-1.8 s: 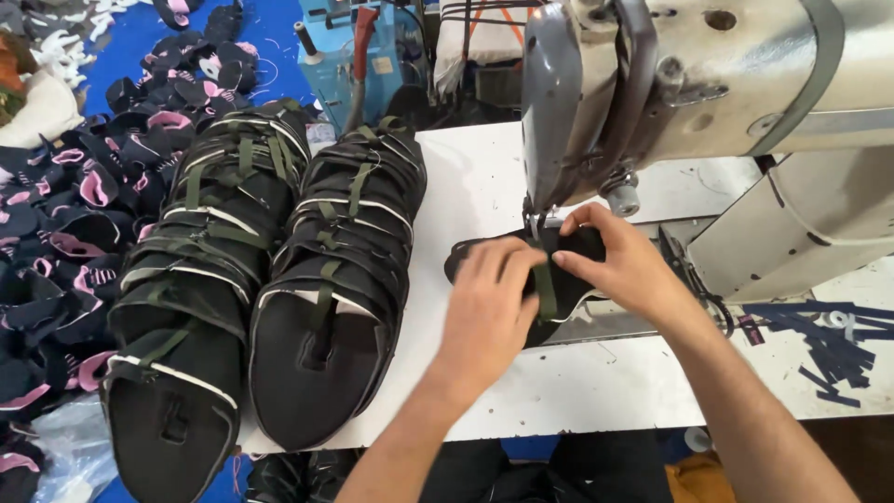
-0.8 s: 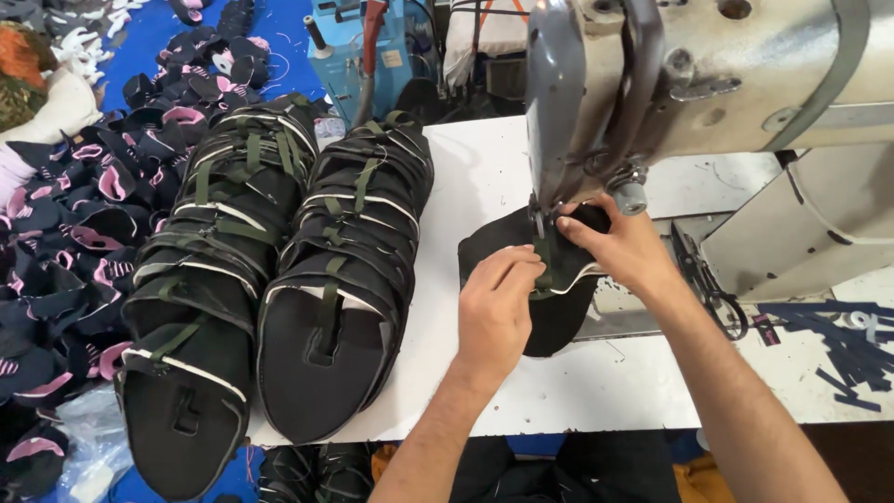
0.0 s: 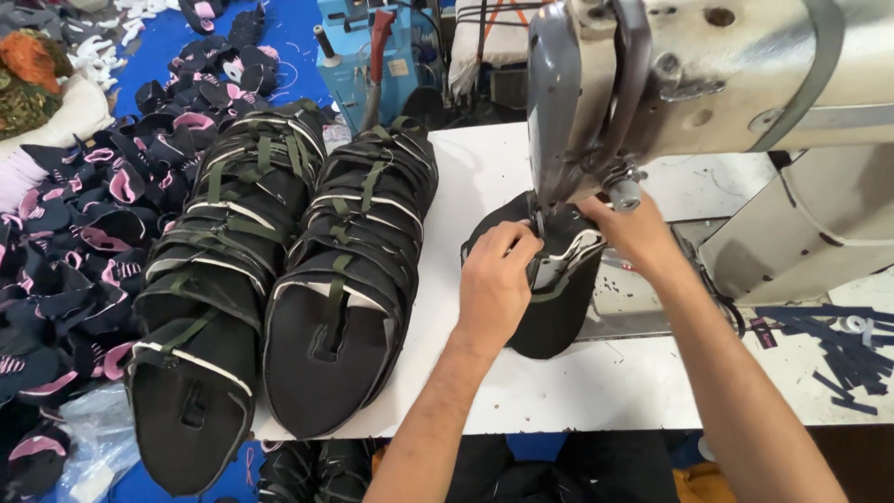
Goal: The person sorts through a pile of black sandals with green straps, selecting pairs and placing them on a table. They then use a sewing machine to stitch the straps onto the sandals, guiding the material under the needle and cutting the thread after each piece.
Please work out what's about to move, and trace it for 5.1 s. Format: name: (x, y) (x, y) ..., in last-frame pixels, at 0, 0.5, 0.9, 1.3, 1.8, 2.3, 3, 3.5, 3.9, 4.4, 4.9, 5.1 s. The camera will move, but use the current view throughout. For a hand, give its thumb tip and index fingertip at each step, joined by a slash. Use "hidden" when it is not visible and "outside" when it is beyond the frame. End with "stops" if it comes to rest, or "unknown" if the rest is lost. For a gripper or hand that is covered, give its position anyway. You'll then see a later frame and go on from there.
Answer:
black shoe upper with green strap: (545, 274) (544, 274) (537, 277) (539, 266) (543, 259) (541, 255) (546, 245) (542, 227) (545, 218) (523, 219) stops
black shoe upper with green strap: (332, 347) (332, 347) (332, 347) (332, 347) (332, 347) (332, 347) (332, 347) (332, 347) (332, 347) (325, 352) (445, 363) (457, 361)
left hand: (522, 254)/(535, 245) (525, 262)/(536, 250) (512, 222)/(504, 213) (518, 229)/(511, 220) (524, 228)/(506, 222) (483, 219)/(473, 193) (540, 284)/(542, 281) (528, 249)/(532, 250) (517, 243)/(521, 242) (373, 310)/(354, 307) (518, 403)/(510, 377) (534, 380)/(512, 347)
right hand: (583, 204)/(593, 187) (877, 270)/(893, 257) (599, 250)/(601, 216) (566, 225)/(560, 204) (567, 213)/(560, 211) (566, 209)/(556, 210) (588, 280)/(567, 265) (586, 259)/(563, 234) (850, 252)/(868, 238) (452, 338)/(430, 308) (532, 358)/(529, 312) (536, 358)/(545, 315)

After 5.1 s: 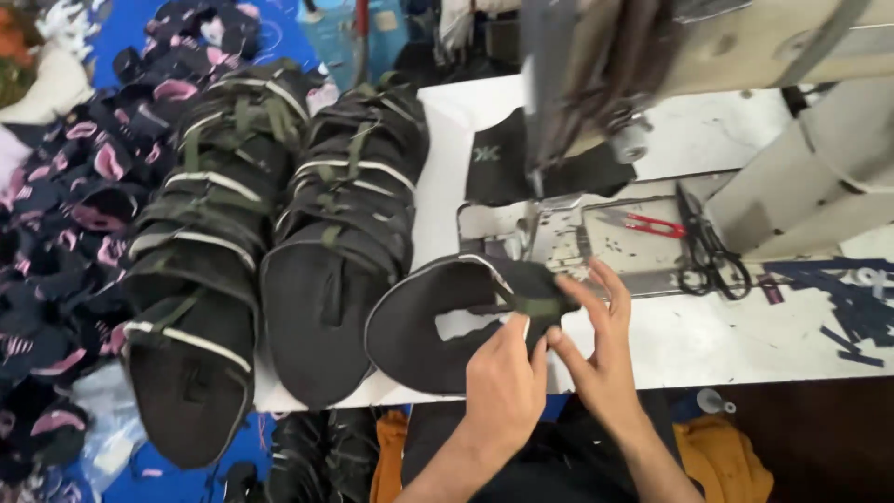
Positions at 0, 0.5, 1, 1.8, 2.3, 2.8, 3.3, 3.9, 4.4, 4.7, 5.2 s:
black shoe upper with green strap: (542, 165) (542, 165) (542, 165) (542, 165) (535, 74) (550, 65) (509, 38) hidden hidden hidden hidden
black shoe upper with green strap: (468, 321) (525, 372) (586, 284) (591, 210) (582, 195) (582, 195) (582, 195) (573, 259) (555, 221) (546, 208) (553, 225)
red thread snips: (645, 224) (645, 224) (645, 224) (659, 207) (663, 201) hidden hidden (654, 205) stops
left hand: (550, 344)/(528, 309) (569, 410)/(550, 359) (581, 280)/(549, 252) (554, 166)/(552, 161) (539, 104)/(514, 40) (570, 97)/(548, 54) (538, 149)/(527, 106) (552, 209)/(557, 176) (541, 235)/(556, 221) (539, 239)/(548, 227) (540, 227)/(550, 218)
right hand: (554, 321)/(566, 276) (670, 340)/(661, 326) (605, 268)/(616, 249) (625, 171)/(628, 167) (678, 217)/(672, 208) (622, 134)/(628, 126) (671, 194)/(673, 187) (654, 247)/(609, 247) (578, 188)/(585, 157) (575, 181)/(591, 155) (582, 179)/(604, 161)

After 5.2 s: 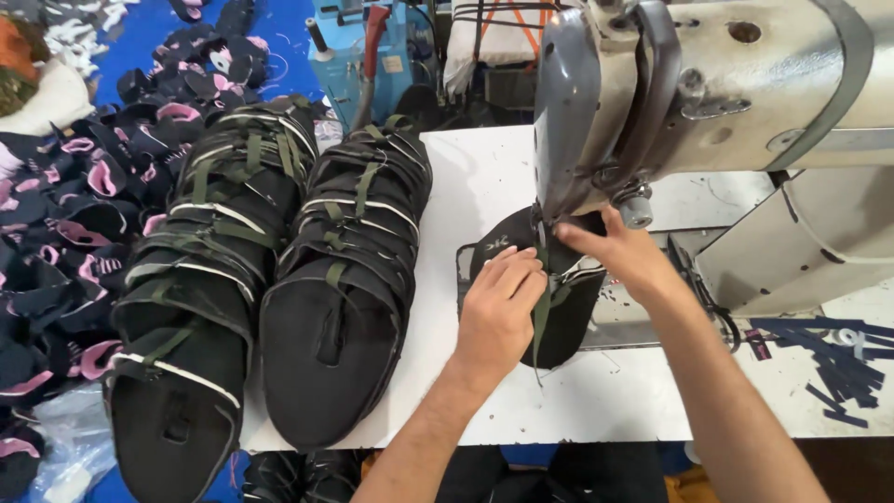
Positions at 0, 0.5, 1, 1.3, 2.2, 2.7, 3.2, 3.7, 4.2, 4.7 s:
black shoe upper with green strap: (542, 282) (539, 281) (540, 279) (543, 280) (538, 264) (546, 266) (538, 266) (549, 267) (548, 272) (562, 235)
left hand: (531, 285)/(541, 277) (532, 287)/(545, 274) (529, 271)/(542, 261) (532, 270)/(543, 259) (529, 250)/(518, 245) (534, 251)/(519, 242) (480, 254)/(470, 222) (509, 292)/(511, 290) (519, 311)/(528, 282) (526, 261)/(532, 242)
right hand: (563, 235)/(581, 217) (565, 245)/(570, 204) (569, 228)/(579, 205) (585, 231)/(595, 208) (797, 259)/(825, 219) (890, 265)/(889, 250) (654, 281)/(631, 255) (607, 316)/(629, 263) (579, 314)/(566, 273) (595, 292)/(573, 256)

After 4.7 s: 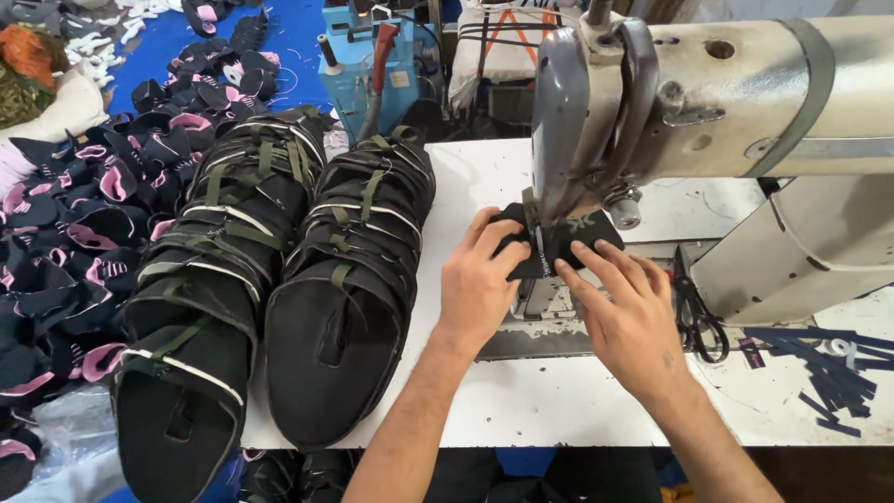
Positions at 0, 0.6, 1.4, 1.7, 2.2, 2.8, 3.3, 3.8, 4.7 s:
black shoe upper with green strap: (552, 245) (508, 244) (507, 255) (522, 260) (523, 255) (519, 260) (514, 255) (514, 249) (509, 245)
left hand: (518, 269)/(524, 250) (530, 302)/(529, 266) (472, 306)/(461, 278) (500, 257)/(508, 224) (529, 261)/(526, 254) (517, 260)/(503, 239) (506, 251)/(491, 236) (504, 248)/(490, 234) (488, 198)/(464, 172)
right hand: (584, 299)/(561, 264) (759, 297)/(767, 281) (802, 284)/(816, 258) (533, 314)/(538, 328) (565, 302)/(560, 297) (554, 268)/(570, 232) (567, 259)/(579, 232) unknown

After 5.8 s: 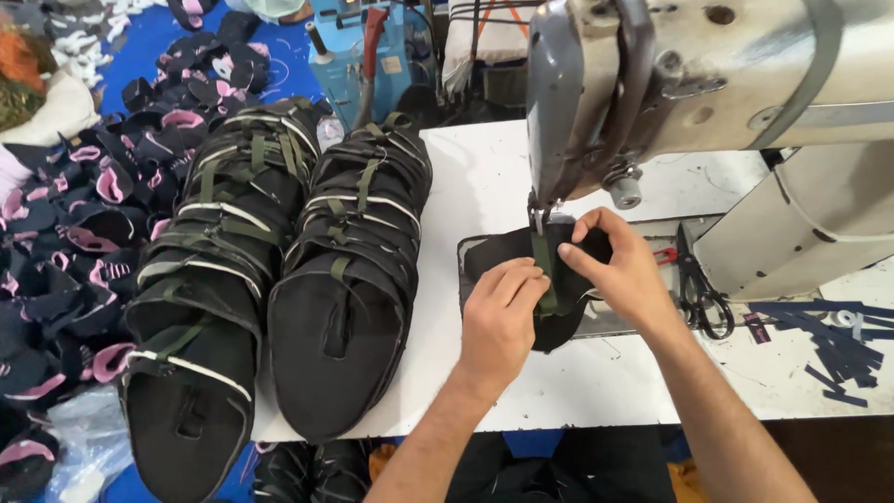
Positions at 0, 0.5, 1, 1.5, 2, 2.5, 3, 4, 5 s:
black shoe upper with green strap: (542, 279) (540, 284) (540, 274) (543, 273) (563, 276) (543, 259) (544, 253) (544, 253) (566, 237)
left hand: (532, 292)/(542, 281) (528, 282)/(537, 274) (527, 264)/(537, 257) (529, 256)/(541, 250) (527, 247)/(535, 233) (522, 232)/(515, 232) (529, 226)/(507, 218) (524, 234)/(506, 222) (544, 279)/(546, 278)
right hand: (564, 255)/(582, 244) (563, 234)/(577, 231) (563, 210)/(571, 200) (805, 229)/(800, 230) (705, 299)/(722, 263) (563, 221)/(554, 208) (569, 212)/(558, 209) (864, 296)/(864, 289) (592, 283)/(568, 267)

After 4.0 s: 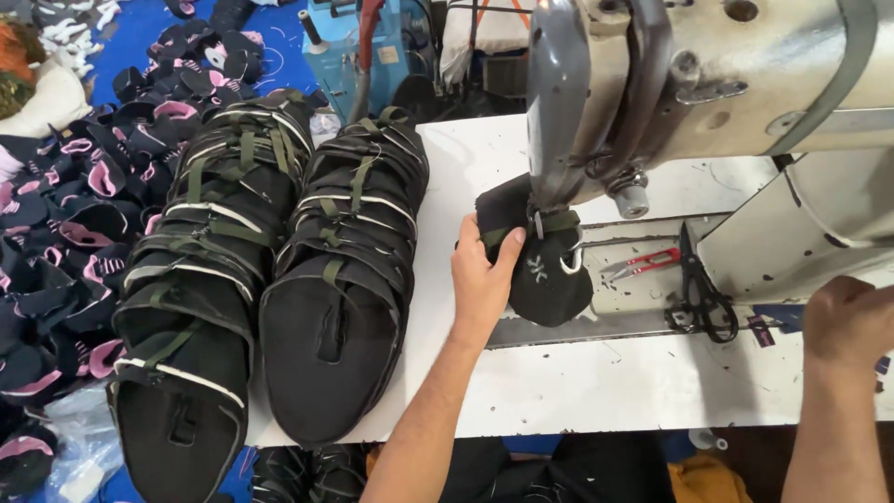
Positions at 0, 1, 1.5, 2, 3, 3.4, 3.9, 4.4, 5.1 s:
black shoe upper with green strap: (536, 251) (558, 240) (563, 233) (524, 214) (550, 220) stops
black shoe upper with green strap: (330, 349) (330, 349) (330, 349) (330, 349) (456, 388) (519, 405) (560, 306) (565, 281) (565, 262)
red thread snips: (645, 263) (645, 263) (645, 263) (645, 263) (645, 263) (645, 263) (645, 263) (645, 263) (661, 241)
left hand: (518, 229)/(499, 215) (538, 276)/(540, 276) (536, 253)/(540, 251) (518, 261)/(518, 259) (553, 427)/(545, 394) (542, 469)/(529, 400) (545, 292)/(528, 266) (535, 237)/(525, 226) (522, 186)/(502, 156)
right hand: (876, 285)/(876, 277) (589, 280)/(563, 264) (599, 278)/(567, 253) unknown

